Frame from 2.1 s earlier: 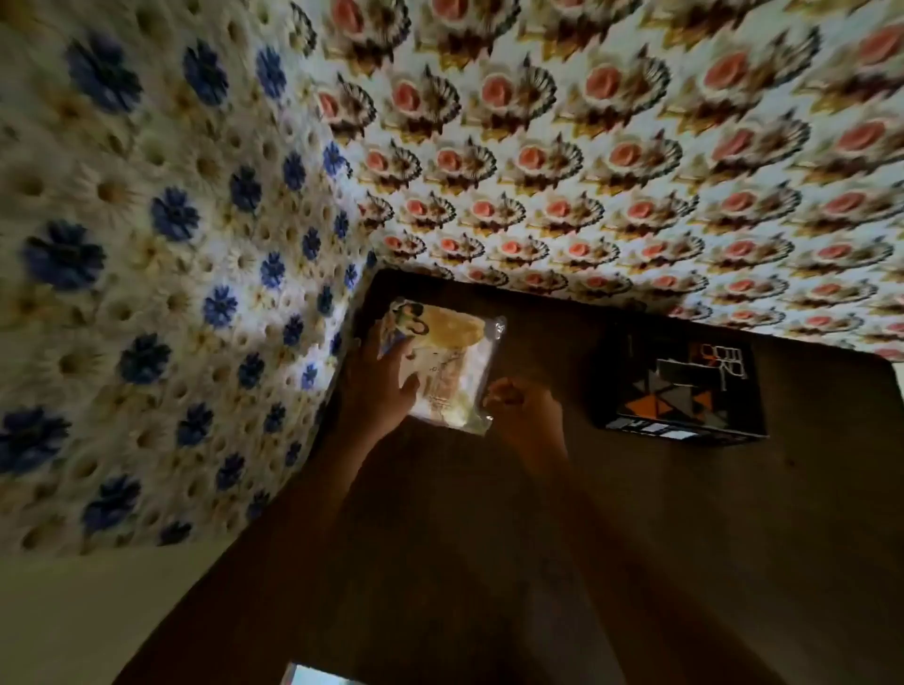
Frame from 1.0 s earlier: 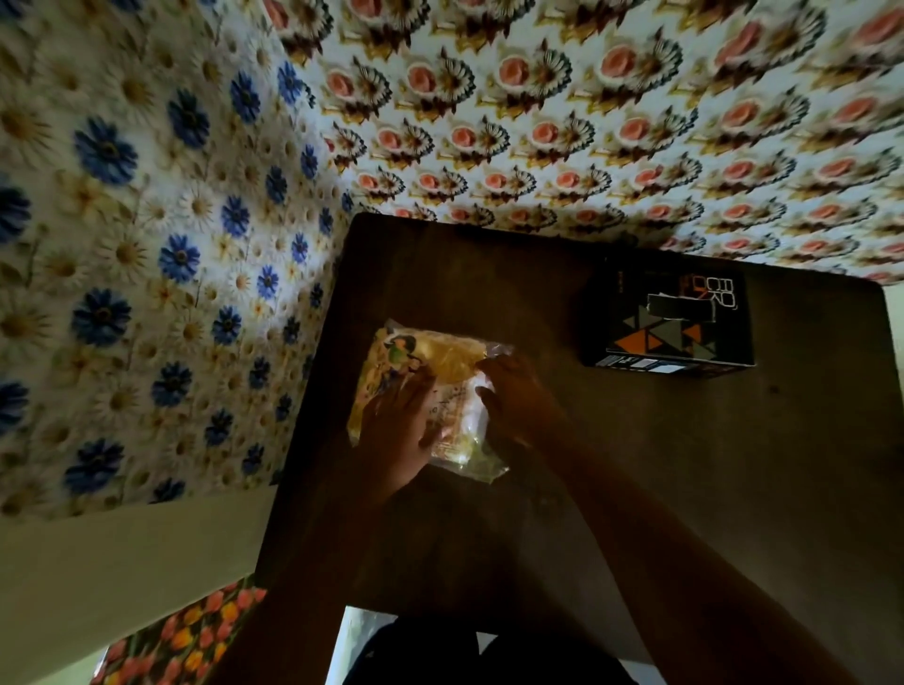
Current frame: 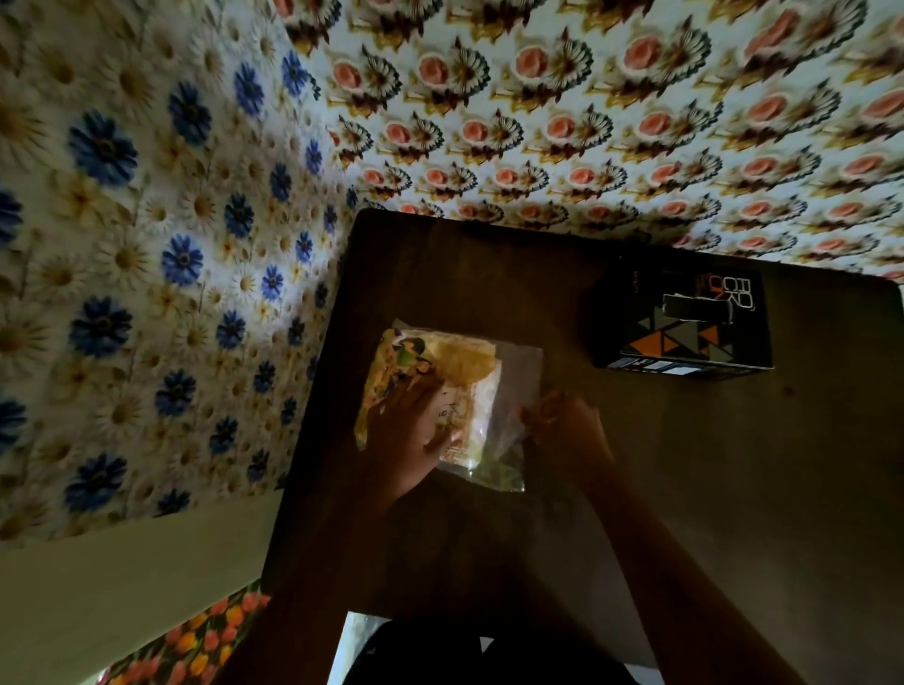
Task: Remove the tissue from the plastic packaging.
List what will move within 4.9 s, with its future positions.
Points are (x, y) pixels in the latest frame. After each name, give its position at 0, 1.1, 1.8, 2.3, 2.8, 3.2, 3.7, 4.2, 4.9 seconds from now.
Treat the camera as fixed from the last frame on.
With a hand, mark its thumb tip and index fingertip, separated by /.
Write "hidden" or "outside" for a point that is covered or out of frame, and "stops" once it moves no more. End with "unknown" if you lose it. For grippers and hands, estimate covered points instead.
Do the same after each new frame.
clear plastic packaging with yellow print: (452, 403) (453, 400) (459, 409) (474, 408) (456, 409) (417, 398) (403, 408) (412, 410) (414, 406)
stack of white tissues with orange border: (444, 400) (447, 397) (454, 409) (467, 408) (458, 413) (466, 414) (534, 433) (605, 447) (673, 524)
left hand: (462, 421)/(443, 379) (416, 387)/(404, 379) (413, 412)/(408, 394) (429, 397)/(425, 383) (369, 360)/(389, 371) (422, 402)/(415, 356) (406, 410)/(395, 375) (480, 389)/(470, 371) (649, 517)/(597, 481)
right hand: (520, 411)/(534, 424) (527, 413)/(521, 396) (473, 412)/(492, 383) (476, 418)/(487, 385) (465, 424)/(498, 387) (478, 430)/(486, 398) (548, 452)/(556, 419) (623, 473)/(629, 436) (695, 553)/(695, 507)

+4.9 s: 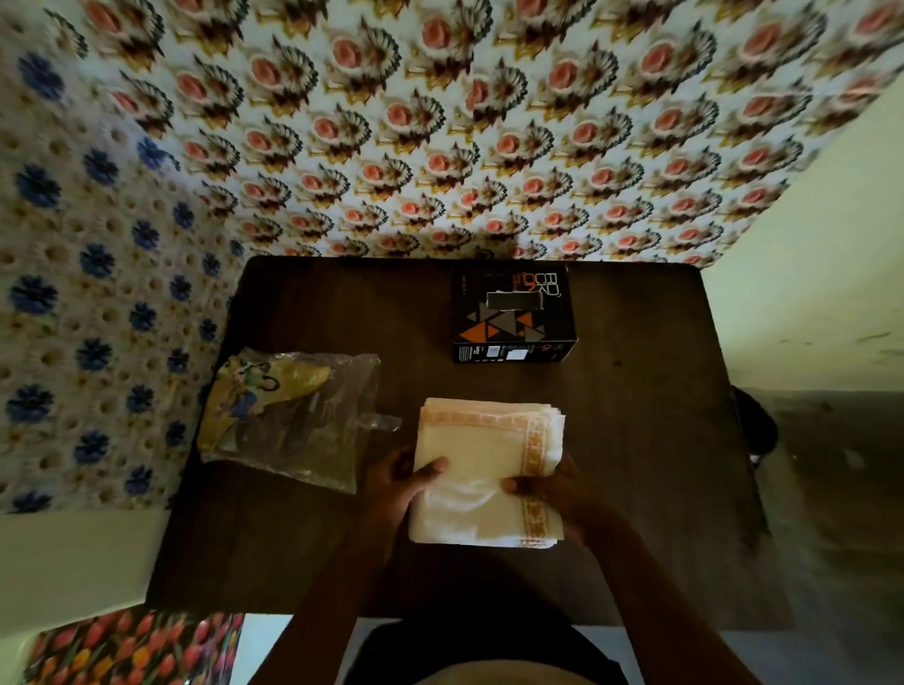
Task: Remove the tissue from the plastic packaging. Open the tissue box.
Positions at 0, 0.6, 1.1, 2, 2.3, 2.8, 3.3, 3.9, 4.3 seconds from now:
stack of white tissues with orange border: (487, 472) (479, 494) stops
left hand: (451, 463)/(436, 450) (451, 489)/(443, 474) (458, 495)/(438, 474) (532, 337)/(486, 278) (514, 346)/(459, 280) (499, 345)/(451, 285) (505, 338)/(454, 287) (532, 313)/(461, 286) (537, 315)/(466, 284)
right hand: (505, 493)/(504, 455) (496, 509)/(494, 482) (505, 504)/(510, 476) (576, 305)/(565, 324) (572, 324)/(562, 317) (561, 315)/(564, 301) (518, 287)/(532, 308) (532, 291)/(542, 291) (557, 295)/(572, 252)

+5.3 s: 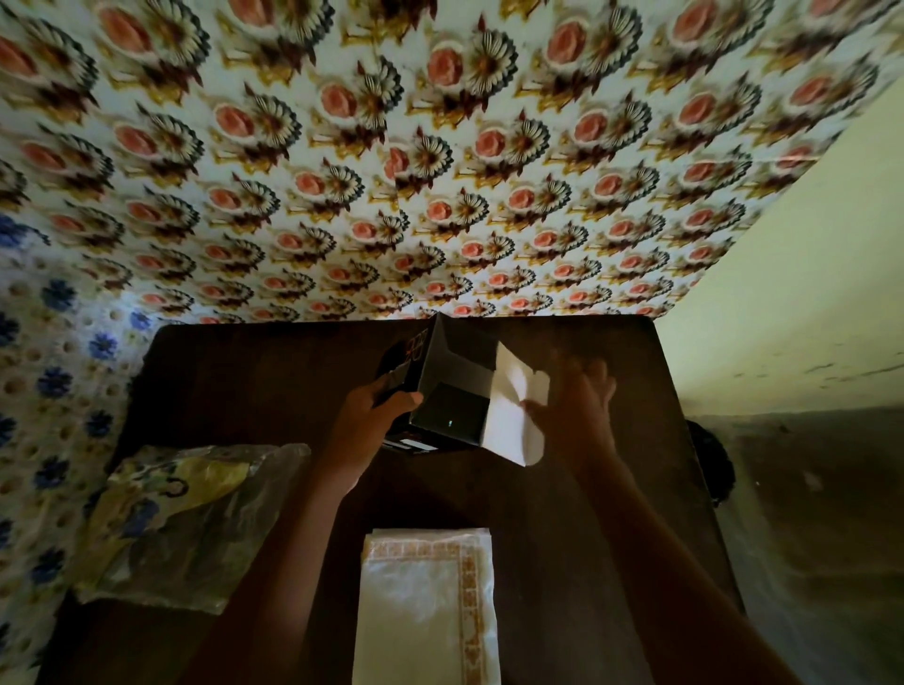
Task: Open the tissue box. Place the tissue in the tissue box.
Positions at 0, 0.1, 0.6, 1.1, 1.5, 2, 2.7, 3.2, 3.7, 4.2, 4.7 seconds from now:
stack of white tissues with orange border: (427, 607) (427, 607) (427, 607) (427, 607) (427, 607) (427, 607) (427, 607) (427, 607) (429, 610) (441, 606) (400, 630)
black tissue box with orange triangles: (445, 386) (443, 385) (446, 397) (452, 393) (450, 392) (452, 397) (452, 385) (455, 404) (463, 435) stops
left hand: (419, 395)/(426, 380) (420, 394)/(427, 380) (417, 387)/(442, 389) (388, 379)/(384, 362) (436, 402)/(378, 330) (432, 439)/(406, 378) (426, 428)/(395, 392) (406, 461)/(334, 414) (411, 608)/(373, 601) (424, 612)/(394, 603) (351, 628)/(356, 612)
right hand: (524, 403)/(545, 353) (503, 386)/(514, 325) (484, 347)/(479, 329) (496, 347)/(504, 323) (506, 362)/(523, 313) (480, 433)/(505, 362) (491, 428)/(504, 377) (497, 459)/(549, 386) (491, 590)/(495, 583) (477, 615)/(484, 590) (468, 625)/(474, 549)

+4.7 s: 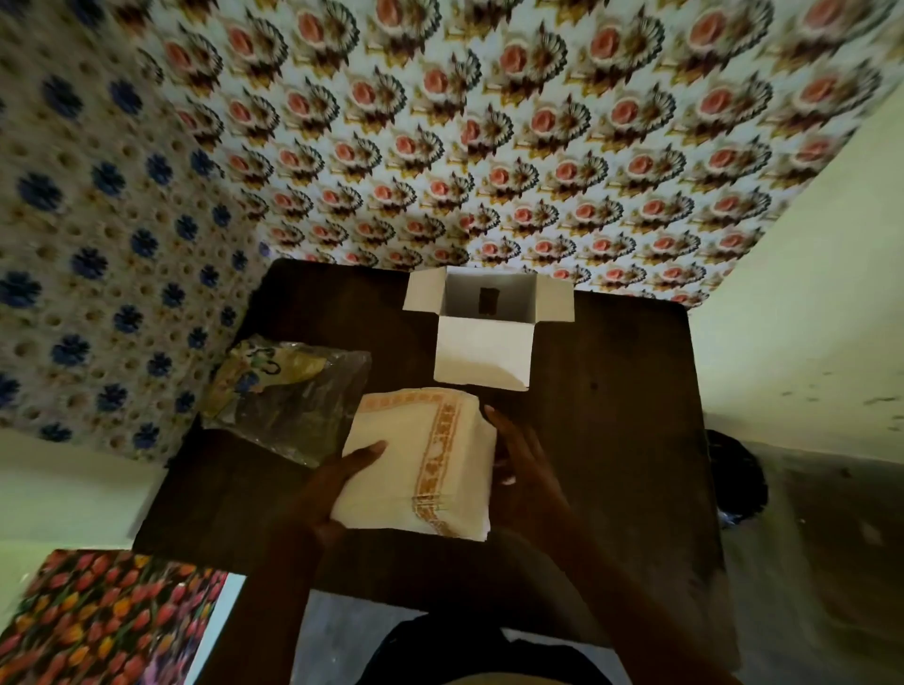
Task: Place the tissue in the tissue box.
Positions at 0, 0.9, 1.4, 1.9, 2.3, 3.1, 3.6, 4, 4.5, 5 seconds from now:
stack of white tissues with orange border: (420, 463) (512, 338) (515, 284) (499, 252) (494, 251) (498, 261) (499, 266) (504, 276) stops
left hand: (386, 449)/(390, 450) (445, 296)/(451, 319) (481, 285)/(462, 246) (470, 286)/(459, 241) (467, 282)/(448, 242) (481, 298)/(462, 253) (488, 302)/(470, 255) (477, 311)/(455, 261) (482, 312)/(471, 262) (466, 304)/(452, 267)
right hand: (468, 461)/(483, 422) (525, 344)/(542, 325) (531, 297)/(535, 275) (516, 285)/(536, 248) (517, 310)/(528, 277) (515, 301)/(524, 292) (515, 309)/(536, 277) (527, 320)/(543, 282) (520, 320)/(528, 287) (517, 313)/(531, 294)

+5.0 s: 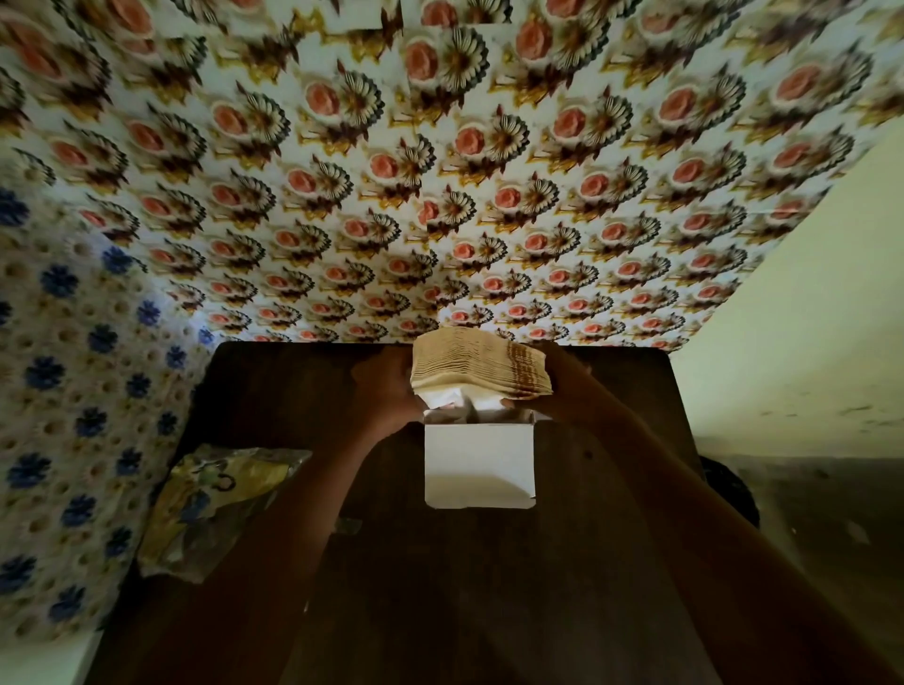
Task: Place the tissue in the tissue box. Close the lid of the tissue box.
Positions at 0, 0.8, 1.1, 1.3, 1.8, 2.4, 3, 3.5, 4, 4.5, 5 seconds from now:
stack of white tissues with orange border: (479, 370) (480, 376) (472, 384) (471, 387) (473, 396) (475, 402) (478, 405) (478, 405) hidden hidden hidden
black tissue box with orange triangles: (479, 439) (479, 439) (479, 439) (479, 439) (479, 439) (479, 439) (482, 441) (482, 438) (482, 419) (481, 410) (480, 410)
left hand: (444, 402)/(422, 358) (466, 404)/(448, 335) (455, 414)/(449, 356) (448, 412)/(456, 360) (436, 412)/(447, 380) (442, 404)/(460, 381) (434, 403)/(405, 384) (427, 466)/(441, 394) (446, 426)/(427, 359) (452, 391)/(444, 362) (450, 400)/(442, 364)
right hand: (502, 405)/(513, 373) (500, 408)/(503, 350) (500, 411)/(488, 350) (493, 422)/(485, 356) (514, 418)/(497, 391) (510, 414)/(498, 399) (532, 406)/(541, 383) (541, 454)/(512, 392) (516, 420)/(543, 342) (510, 410)/(521, 352) (507, 413)/(521, 350)

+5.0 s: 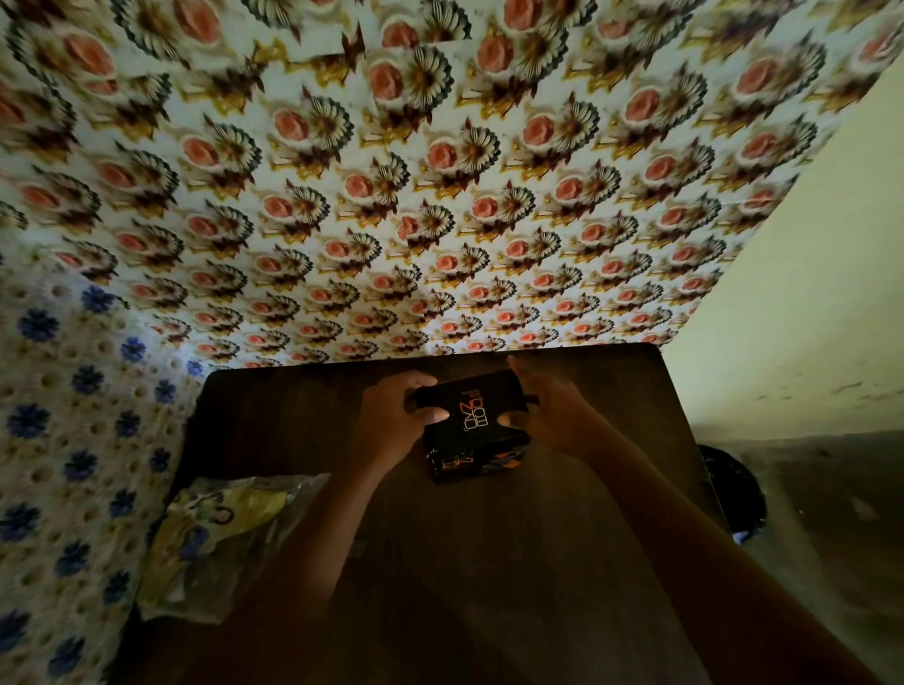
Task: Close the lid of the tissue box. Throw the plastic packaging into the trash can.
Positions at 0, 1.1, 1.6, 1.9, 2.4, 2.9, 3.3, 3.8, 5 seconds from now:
clear plastic packaging with yellow print: (230, 541) (230, 541) (230, 541) (230, 541) (230, 541) (230, 541) (230, 541) (74, 643) (113, 625)
stack of white tissues with orange border: hidden (524, 466) (505, 457) (460, 410) (447, 369) stops
black tissue box with orange triangles: (475, 421) (558, 478) (510, 465) (460, 419) (447, 379) stops
left hand: (444, 413)/(433, 377) (576, 547)/(513, 449) (516, 518)/(455, 453) (436, 451)/(397, 411) (422, 404)/(387, 371) (406, 419)/(385, 399) (356, 497)/(343, 481) (189, 587)/(198, 578) (270, 587)/(274, 587)
right hand: (502, 421)/(511, 356) (605, 422)/(596, 429) (545, 440)/(552, 438) (505, 420)/(515, 414) (490, 377)/(501, 360) (504, 405)/(509, 382) (435, 466)/(435, 450) (310, 531)/(313, 526) (304, 552)/(305, 554)

